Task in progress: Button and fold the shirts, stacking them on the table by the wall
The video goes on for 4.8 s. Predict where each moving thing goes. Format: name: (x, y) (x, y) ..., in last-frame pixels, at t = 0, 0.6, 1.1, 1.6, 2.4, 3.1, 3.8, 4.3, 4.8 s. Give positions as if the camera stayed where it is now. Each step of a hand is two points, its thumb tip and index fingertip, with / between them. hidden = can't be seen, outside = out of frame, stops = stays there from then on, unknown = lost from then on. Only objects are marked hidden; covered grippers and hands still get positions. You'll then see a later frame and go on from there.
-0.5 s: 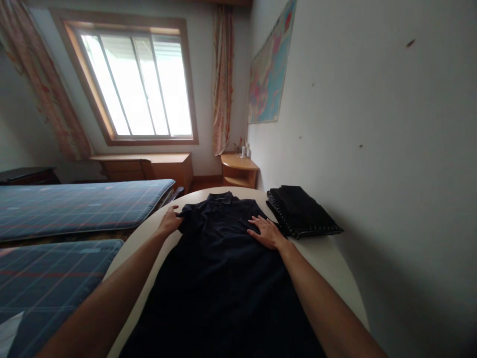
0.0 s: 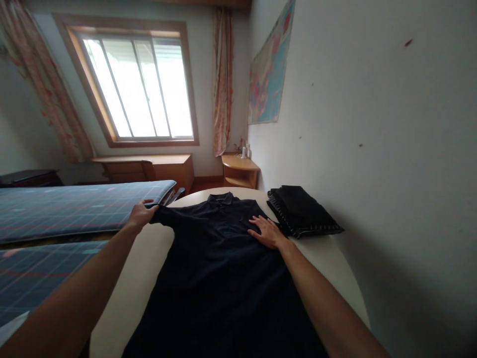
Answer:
left hand: (159, 205)/(153, 202) (190, 219)/(187, 218) (194, 220)/(190, 215) (200, 230)/(195, 220) (159, 226)/(146, 228) unknown

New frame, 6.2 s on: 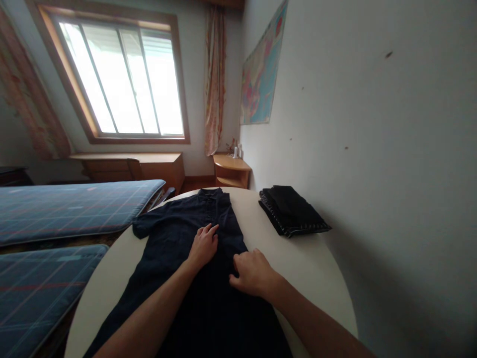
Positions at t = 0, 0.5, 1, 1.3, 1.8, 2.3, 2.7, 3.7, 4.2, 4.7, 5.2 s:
navy short-sleeved shirt: (198, 265) (195, 265) (196, 265) (195, 264) (196, 265) (216, 267) (221, 269) (229, 270) (231, 270) (230, 265) (232, 262)
left hand: (215, 235)/(218, 225) (214, 225)/(214, 220) (208, 224)/(210, 221) (207, 223)/(209, 219) (218, 234)/(218, 224) (239, 237)/(238, 227) (235, 235)/(237, 225) (167, 222)/(163, 213) (183, 227)/(186, 222) (177, 238)/(182, 235) (177, 237)/(184, 235)
right hand: (229, 277)/(237, 270) (223, 269)/(226, 271) (216, 285)/(222, 282) (213, 289)/(216, 287) (213, 305)/(211, 265) (247, 246)/(246, 247) (240, 242)/(243, 231) unknown

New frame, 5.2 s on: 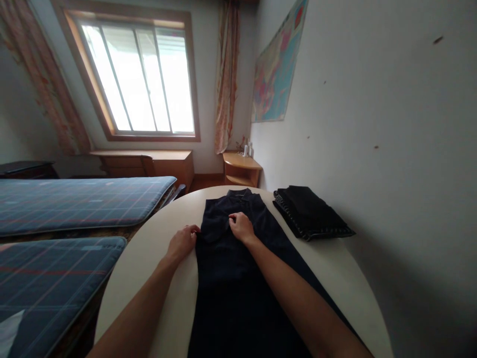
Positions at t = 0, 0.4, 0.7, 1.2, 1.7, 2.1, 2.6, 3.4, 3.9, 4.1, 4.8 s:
navy short-sleeved shirt: (247, 263) (248, 263) (248, 263) (248, 264) (249, 262) (251, 260) (260, 264) (259, 266) (251, 253) (250, 254) (256, 256)
left hand: (194, 235)/(200, 233) (198, 232)/(197, 233) (195, 230)/(195, 233) (198, 227)/(196, 234) (209, 232)/(207, 228) (221, 237)/(218, 236) (245, 252)/(248, 237) (242, 256)/(243, 237) (223, 269)/(238, 274) (220, 275)/(235, 280) (259, 295)/(262, 300)
right hand: (230, 219)/(229, 218) (210, 233)/(212, 223) (208, 229)/(213, 220) (209, 227)/(213, 219) (206, 218)/(212, 212) (221, 220)/(216, 206) (250, 216)/(248, 208) (249, 250)/(252, 234) (243, 229)/(246, 220) (245, 230)/(245, 218) (248, 225)/(246, 220)

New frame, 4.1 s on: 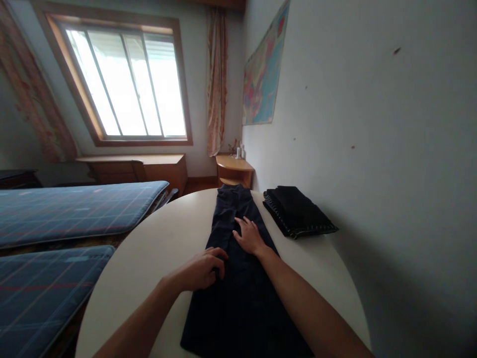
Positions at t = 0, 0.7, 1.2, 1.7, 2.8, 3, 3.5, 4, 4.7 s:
navy short-sleeved shirt: (238, 255) (244, 256) (245, 256) (247, 267) (245, 266) (244, 261) (242, 250) stops
left hand: (208, 278)/(222, 281) (244, 294)/(248, 299) (247, 295)/(254, 294) (252, 344)/(256, 342) (236, 265)/(241, 249) (228, 254)/(231, 234) (228, 258)/(232, 238) (227, 257)/(232, 237) (252, 288)/(268, 261)
right hand: (235, 231)/(234, 219) (237, 227)/(235, 222) (241, 231)/(240, 221) (240, 256)/(241, 241) (234, 218)/(234, 218) (227, 211)/(226, 208) (218, 202)/(216, 203) (239, 194)/(235, 194) (254, 194)/(252, 196)

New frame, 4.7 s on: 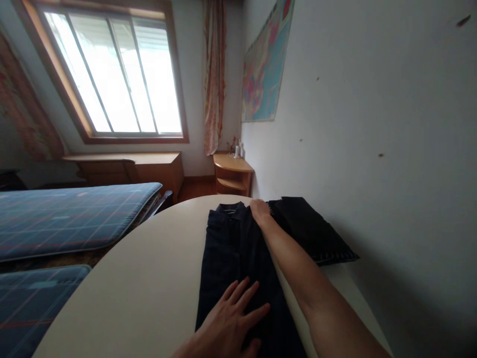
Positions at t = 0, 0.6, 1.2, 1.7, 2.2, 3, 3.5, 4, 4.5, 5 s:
navy short-sleeved shirt: (238, 281) (238, 282) (236, 287) (237, 288) (237, 301) (239, 304) (239, 306) (238, 307) (240, 326) (237, 319)
left hand: (250, 351)/(271, 308) (249, 345)/(270, 304) (242, 269)/(249, 249) (224, 316)/(238, 294) (236, 343)/(241, 346) (236, 357)/(249, 348) outside outside outside outside
right hand: (253, 205)/(251, 207) (244, 219)/(245, 212) (243, 283)/(244, 260) (233, 297)/(243, 262) (242, 320)/(246, 304) (243, 320)/(245, 320) (250, 334)/(248, 329) outside/(246, 329) outside outside

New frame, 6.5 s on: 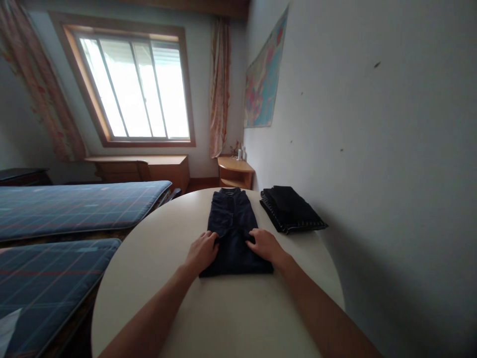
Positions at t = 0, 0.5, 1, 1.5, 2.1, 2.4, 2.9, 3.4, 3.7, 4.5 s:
navy short-sleeved shirt: (233, 234) (233, 244) (233, 241) (234, 264) (234, 247) (234, 255) (240, 286) (238, 279) (238, 279) (234, 289)
left hand: (216, 244)/(219, 239) (209, 242)/(213, 237) (209, 242)/(214, 237) (207, 260)/(210, 257) (211, 235)/(217, 227) (213, 241)/(216, 235) (209, 259)/(214, 254) (210, 234)/(212, 233) (211, 245)/(215, 237) (209, 235)/(212, 232)
right hand: (247, 241)/(249, 240) (250, 243)/(251, 243) (248, 241)/(245, 235) (255, 260)/(252, 259) (251, 233)/(248, 227) (250, 240)/(248, 235) (257, 253)/(256, 254) (255, 231)/(251, 227) (253, 239)/(248, 234) (253, 230)/(249, 228)

